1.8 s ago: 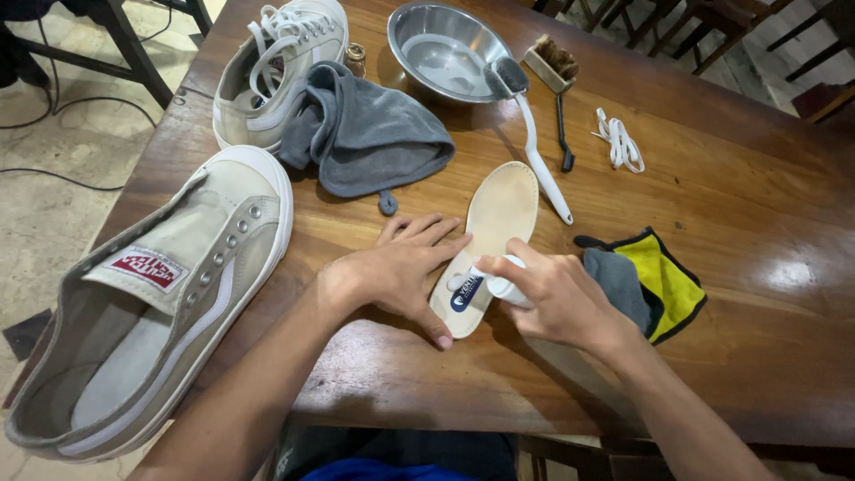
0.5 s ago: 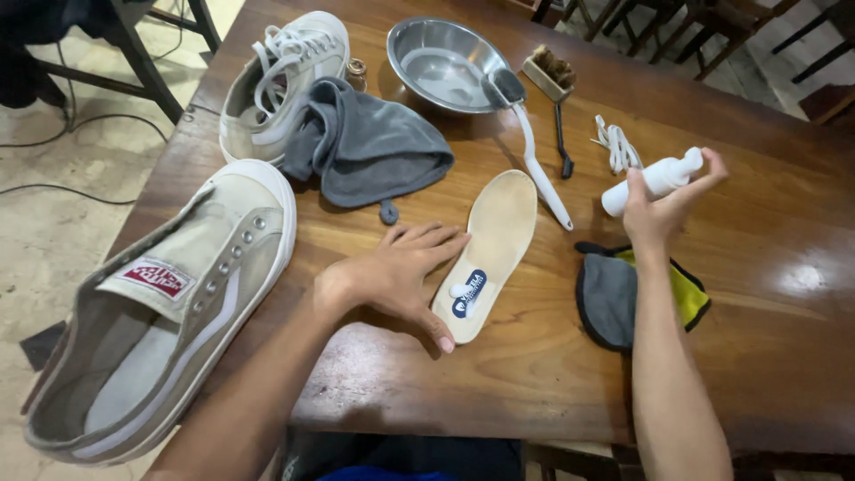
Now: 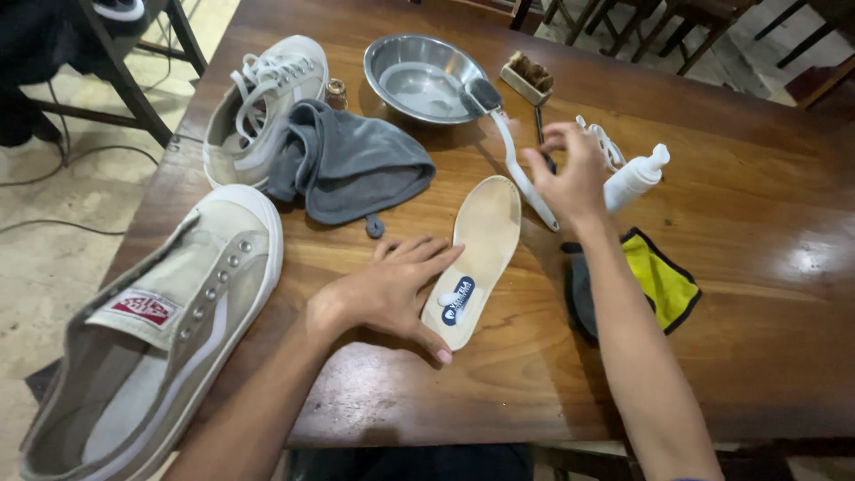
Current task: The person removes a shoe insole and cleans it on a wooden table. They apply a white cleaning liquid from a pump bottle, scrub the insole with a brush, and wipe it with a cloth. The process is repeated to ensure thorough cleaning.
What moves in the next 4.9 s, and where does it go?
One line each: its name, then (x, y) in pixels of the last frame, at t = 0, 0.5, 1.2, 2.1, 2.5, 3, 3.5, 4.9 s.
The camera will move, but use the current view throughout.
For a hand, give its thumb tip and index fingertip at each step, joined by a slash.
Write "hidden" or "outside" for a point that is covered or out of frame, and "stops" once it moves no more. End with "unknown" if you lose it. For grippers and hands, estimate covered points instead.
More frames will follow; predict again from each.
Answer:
beige shoe insole: (476, 261) (480, 272) (446, 275) (421, 309) stops
white long-handled brush with gray head: (512, 152) (562, 138) (648, 166) (552, 273) (550, 251) (536, 256) (552, 259) (562, 255)
left hand: (454, 374)/(459, 249) (411, 274)/(441, 254) (462, 311)/(451, 255) (452, 322)/(409, 266) (455, 325)/(410, 279) (453, 320)/(411, 282) (452, 327)/(411, 284) (457, 321)/(416, 278)
right hand: (526, 153)/(543, 132) (554, 148)/(550, 135) (642, 185)/(658, 145) (544, 284)/(512, 251) (536, 256)/(517, 243) (522, 261)/(494, 233) (545, 265)/(511, 227) (556, 268)/(513, 240)

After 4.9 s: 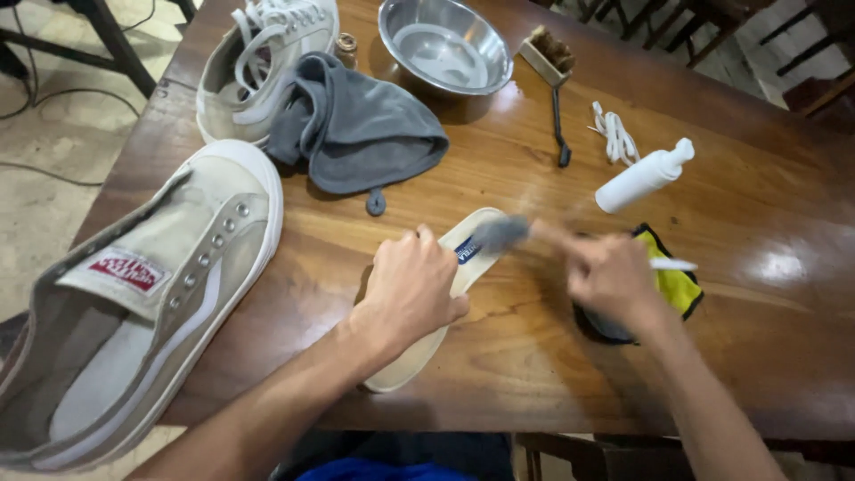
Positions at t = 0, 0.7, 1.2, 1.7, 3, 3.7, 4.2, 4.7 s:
white long-handled brush with gray head: (583, 250) (577, 270) (596, 241) (554, 254) (547, 222) (551, 215) (562, 215) (589, 226)
left hand: (471, 309)/(430, 262) (468, 305)/(428, 264) (478, 305)/(430, 257) (485, 301)/(437, 242) (479, 307)/(429, 254) stops
right hand: (575, 262)/(534, 230) (567, 276)/(540, 238) (587, 249)/(561, 212) (533, 258)/(500, 234) (494, 209)/(503, 240) (500, 193)/(515, 218) (506, 190)/(522, 215) (549, 200)/(561, 228)

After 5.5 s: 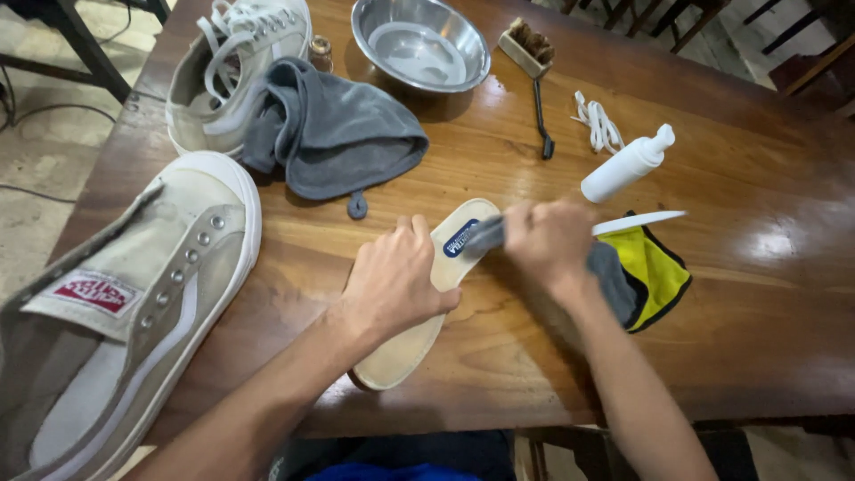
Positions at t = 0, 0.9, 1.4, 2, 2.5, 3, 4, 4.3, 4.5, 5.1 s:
white long-handled brush with gray head: (572, 230) (560, 222) (566, 226) (578, 226) (552, 219) (550, 273) (549, 269) (564, 233) (541, 282) (566, 209)
right hand: (519, 203)/(532, 230) (499, 191)/(515, 216) (469, 227)/(497, 222) (472, 235)/(480, 189) (479, 240)/(468, 195) (482, 274)/(446, 253) (502, 273)/(468, 259) (516, 222)/(470, 194) (474, 282)/(444, 260) (520, 214)/(475, 202)

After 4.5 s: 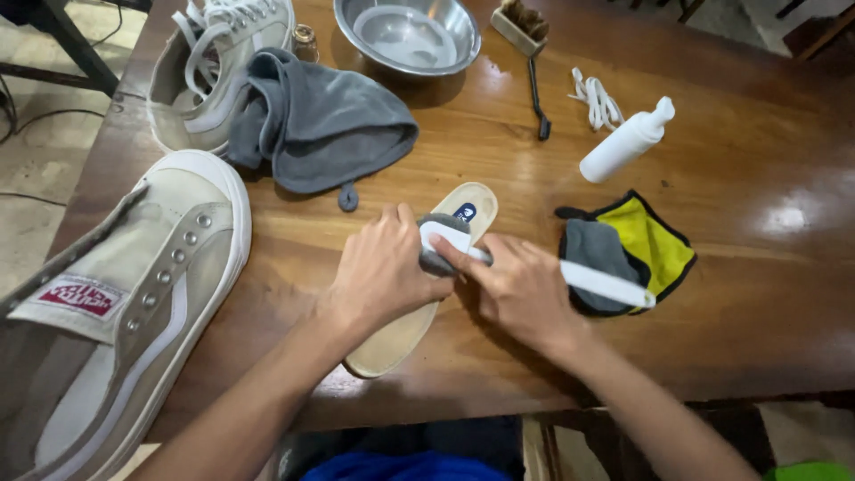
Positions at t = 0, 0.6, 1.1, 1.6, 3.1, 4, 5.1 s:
white long-handled brush with gray head: (534, 267) (560, 191) (560, 205) (546, 212) (561, 186) (571, 197) (573, 205)
right hand: (467, 269)/(436, 248) (514, 198)/(467, 188) (513, 200)/(474, 166) (499, 212)/(455, 184) (526, 189)/(481, 170) (529, 192)/(485, 161) (522, 199)/(477, 172)

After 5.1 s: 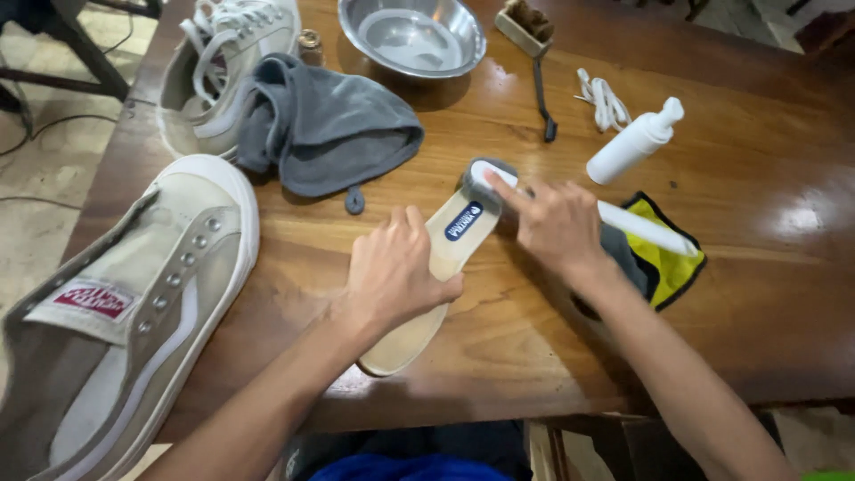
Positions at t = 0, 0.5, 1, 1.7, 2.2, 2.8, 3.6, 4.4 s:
beige shoe insole: (429, 279) (428, 275) (430, 275) (427, 271) (423, 265) (430, 268) (424, 240) (427, 286)
white long-handled brush with gray head: (581, 208) (551, 233) (562, 223) (614, 168) (546, 74) (539, 96) stops
yellow and gray cloth: (640, 254) (640, 254) (640, 254) (640, 254) (640, 254) (640, 254) (540, 202) (500, 253)
left hand: (462, 293)/(414, 239) (463, 285)/(415, 232) (463, 286)/(415, 232) (467, 280)/(415, 230) (459, 263)/(409, 225) (458, 264)/(414, 229) (468, 237)/(399, 205) (465, 292)/(431, 229)
right hand: (530, 202)/(485, 175) (500, 242)/(463, 227) (504, 227)/(454, 203) (566, 151)/(548, 107) (513, 35)/(522, 7) (512, 81)/(538, 5) (481, 230)/(486, 167) (465, 268)/(451, 247)

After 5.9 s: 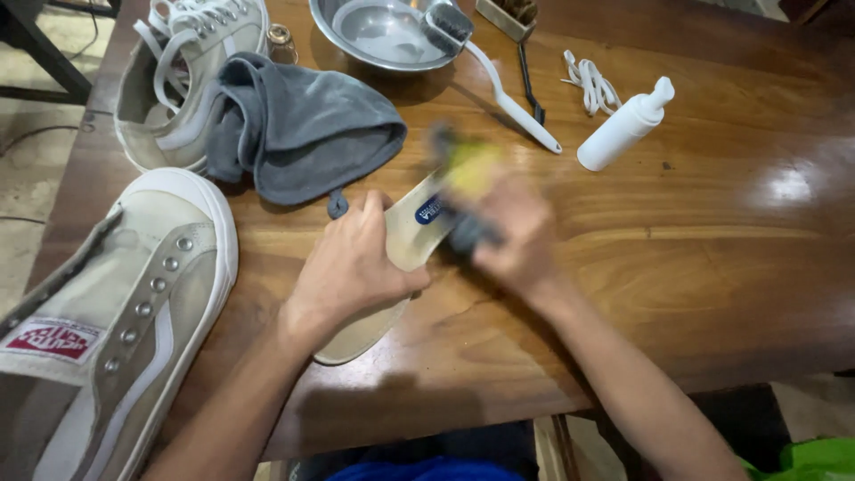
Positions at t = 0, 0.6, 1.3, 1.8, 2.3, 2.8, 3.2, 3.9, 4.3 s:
beige shoe insole: (390, 265) (408, 219) (361, 242) (391, 267) (389, 250) (389, 252) (389, 251) (391, 253) (398, 256)
yellow and gray cloth: (468, 190) (529, 156) (366, 325) (360, 295) (340, 301) (357, 327) (386, 343) (413, 277) (403, 245)
left hand: (431, 288)/(386, 221) (418, 199)/(411, 186) (354, 161)/(413, 187) (394, 188)/(414, 186) (392, 174)/(411, 174) (385, 166)/(396, 181) (380, 163)/(397, 170) (397, 162)/(420, 165) (385, 170)/(401, 171)
right hand: (459, 237)/(464, 211) (546, 162)/(543, 139) (393, 379)/(357, 335) (372, 382)/(339, 333) (339, 361)/(315, 336) (401, 422)/(352, 358) (437, 417)/(396, 368) (402, 337)/(393, 316) (428, 243)/(422, 236)

